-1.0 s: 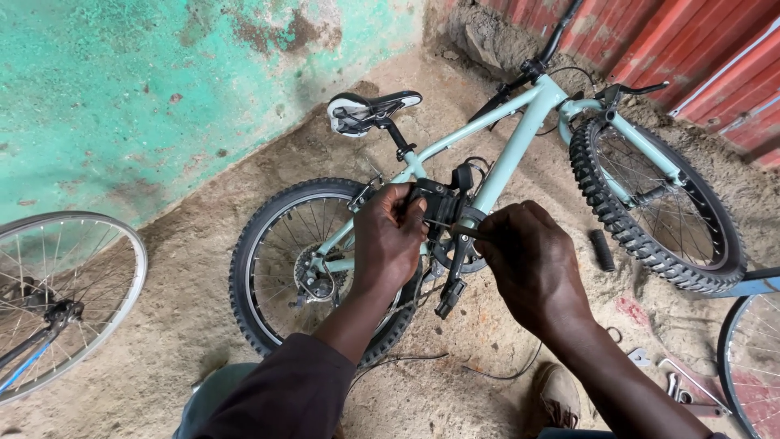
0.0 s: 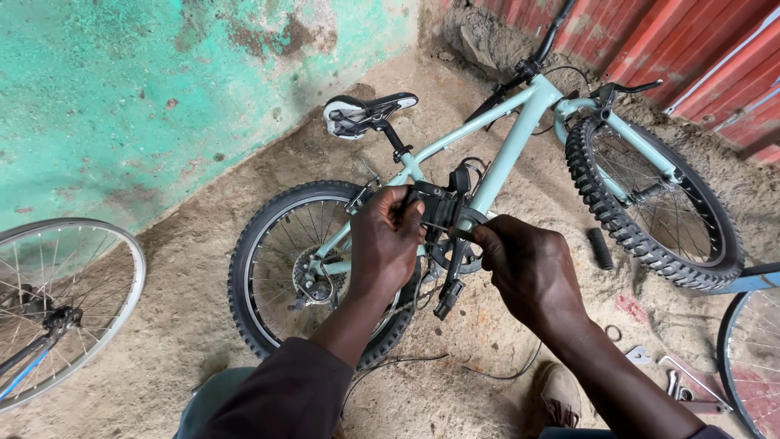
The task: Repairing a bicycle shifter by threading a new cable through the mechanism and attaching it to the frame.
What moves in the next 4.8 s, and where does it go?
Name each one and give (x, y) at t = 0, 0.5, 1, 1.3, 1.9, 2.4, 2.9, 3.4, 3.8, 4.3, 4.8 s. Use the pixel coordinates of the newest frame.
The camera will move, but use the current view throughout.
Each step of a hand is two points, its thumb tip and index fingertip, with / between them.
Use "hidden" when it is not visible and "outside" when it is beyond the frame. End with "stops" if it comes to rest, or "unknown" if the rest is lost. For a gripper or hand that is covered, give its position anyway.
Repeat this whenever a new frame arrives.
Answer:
right hand: (476, 230)/(482, 247) (467, 239)/(473, 237) (471, 243)/(473, 233) (477, 232)/(479, 241) (475, 237)/(478, 239) (466, 247)/(475, 235) (469, 248)/(473, 248) (471, 254)/(458, 246) (473, 255)/(458, 250) (463, 256)/(460, 253) (466, 250)/(463, 258)

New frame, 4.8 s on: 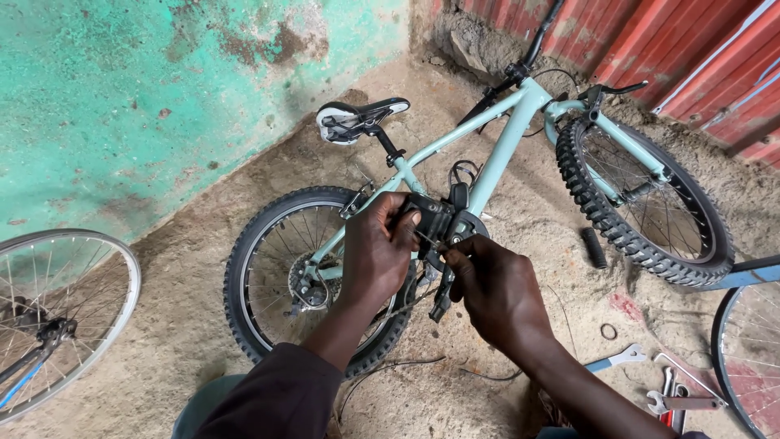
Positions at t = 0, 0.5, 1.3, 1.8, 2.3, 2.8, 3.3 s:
black bicycle gear shifter: (433, 219) (428, 220) (429, 217) (425, 175) (439, 179) (451, 192) (440, 204)
small screwdriver: (444, 249) (430, 245) (433, 244) (474, 198) (497, 190) (502, 175) (477, 182)
left hand: (413, 214)/(416, 208) (412, 224)/(411, 213) (410, 215)/(411, 205) (400, 196)/(401, 184) (437, 205)/(429, 177) (440, 201)/(442, 171) (427, 201)/(422, 220)
right hand: (452, 252)/(450, 261) (446, 265)/(440, 244) (446, 252)/(434, 254) (449, 225)/(455, 213) (474, 201)/(467, 202) (486, 185)/(468, 193) (490, 184)/(455, 217)

